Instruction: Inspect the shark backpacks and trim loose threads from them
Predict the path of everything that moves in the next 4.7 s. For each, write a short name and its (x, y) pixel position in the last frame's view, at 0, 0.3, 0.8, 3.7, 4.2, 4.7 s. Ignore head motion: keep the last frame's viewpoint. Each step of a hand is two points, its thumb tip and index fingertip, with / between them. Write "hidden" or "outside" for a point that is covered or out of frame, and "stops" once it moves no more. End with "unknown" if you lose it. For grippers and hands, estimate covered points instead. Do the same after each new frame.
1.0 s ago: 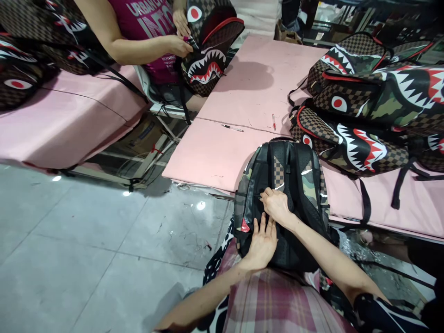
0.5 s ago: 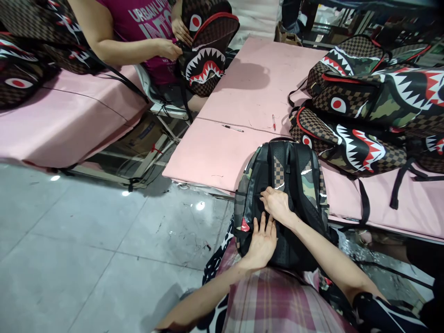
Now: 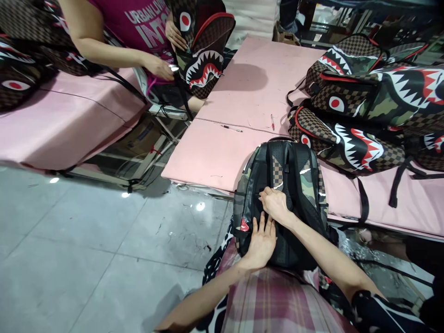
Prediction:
checkered camo shark backpack: (280, 203) (278, 204) (279, 208) hidden hidden (190, 150)
red-lined checkered shark backpack: (348, 142) (348, 142) (348, 142) (346, 145) (350, 168) (311, 210)
small black thread snips: (261, 195) (280, 192) (290, 227) hidden hidden hidden
right hand: (261, 197)/(262, 198) (277, 196)/(276, 187) (293, 224)/(295, 209) (357, 163)/(361, 162) (352, 183)/(355, 182) (330, 223)/(318, 211)

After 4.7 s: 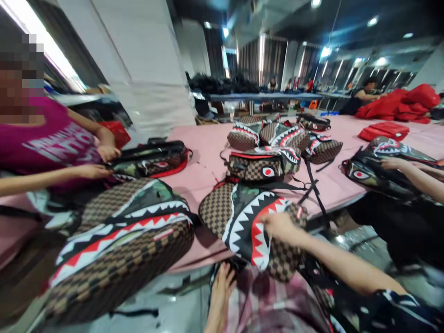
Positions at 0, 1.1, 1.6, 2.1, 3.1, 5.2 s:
red-lined checkered shark backpack: (251, 225) (234, 241) (236, 242) (225, 260) (244, 262) hidden
checkered camo shark backpack: (264, 162) (264, 162) (264, 162) (267, 165) (273, 172) (273, 172)
right hand: (272, 227)/(263, 225) (289, 263)/(283, 254) (262, 201)/(257, 197) unknown

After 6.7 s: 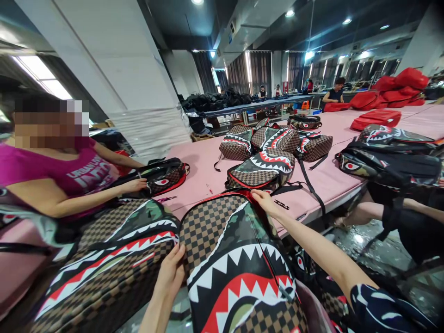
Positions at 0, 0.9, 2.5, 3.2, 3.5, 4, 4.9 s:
red-lined checkered shark backpack: (236, 268) (224, 264) (240, 255) (238, 257) (239, 258) (240, 266) (233, 266)
small black thread snips: hidden hidden hidden hidden (239, 233) (249, 237) (244, 231)
left hand: (185, 249)/(186, 240) (178, 326)/outside (230, 264)/(225, 274) (230, 263)/(226, 275) (232, 267)/(228, 275) (213, 265)/(205, 264) (205, 263)/(207, 256)
right hand: (251, 196)/(248, 195) (278, 303)/(278, 312) unknown

